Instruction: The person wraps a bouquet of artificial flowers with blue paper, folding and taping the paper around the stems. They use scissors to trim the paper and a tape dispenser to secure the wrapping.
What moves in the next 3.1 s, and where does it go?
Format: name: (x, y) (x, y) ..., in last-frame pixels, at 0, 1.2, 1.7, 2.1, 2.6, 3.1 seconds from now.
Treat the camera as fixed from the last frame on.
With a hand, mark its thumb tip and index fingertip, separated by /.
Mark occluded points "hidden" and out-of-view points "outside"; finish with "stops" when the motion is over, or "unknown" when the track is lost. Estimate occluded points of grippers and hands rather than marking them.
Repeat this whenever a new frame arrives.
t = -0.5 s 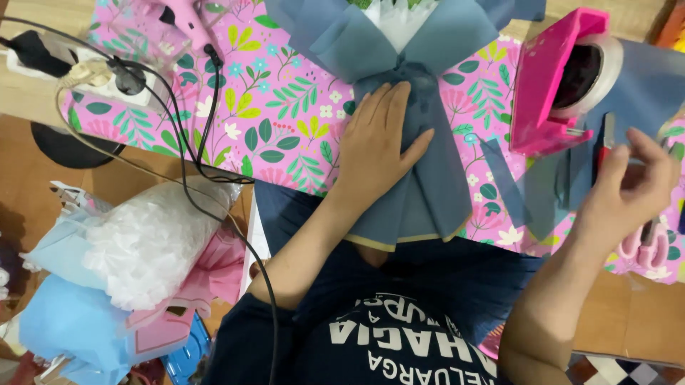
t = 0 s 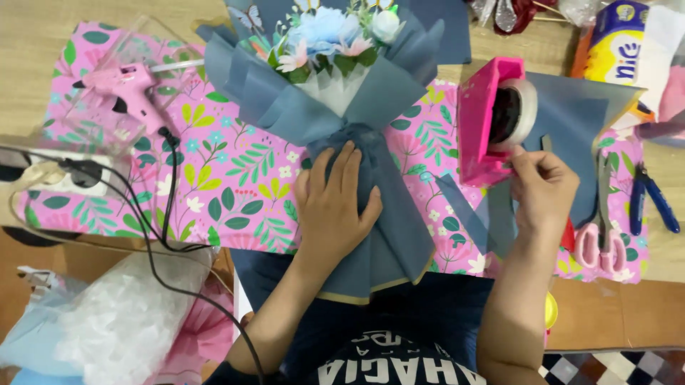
strip of clear tape: hidden hidden hidden (509, 179) (504, 206) (518, 212)
right hand: (518, 147)/(516, 165) (532, 187)/(528, 195) (539, 210)/(532, 217) (530, 229)/(525, 237) (503, 222)/(500, 230) (521, 238)/(514, 233)

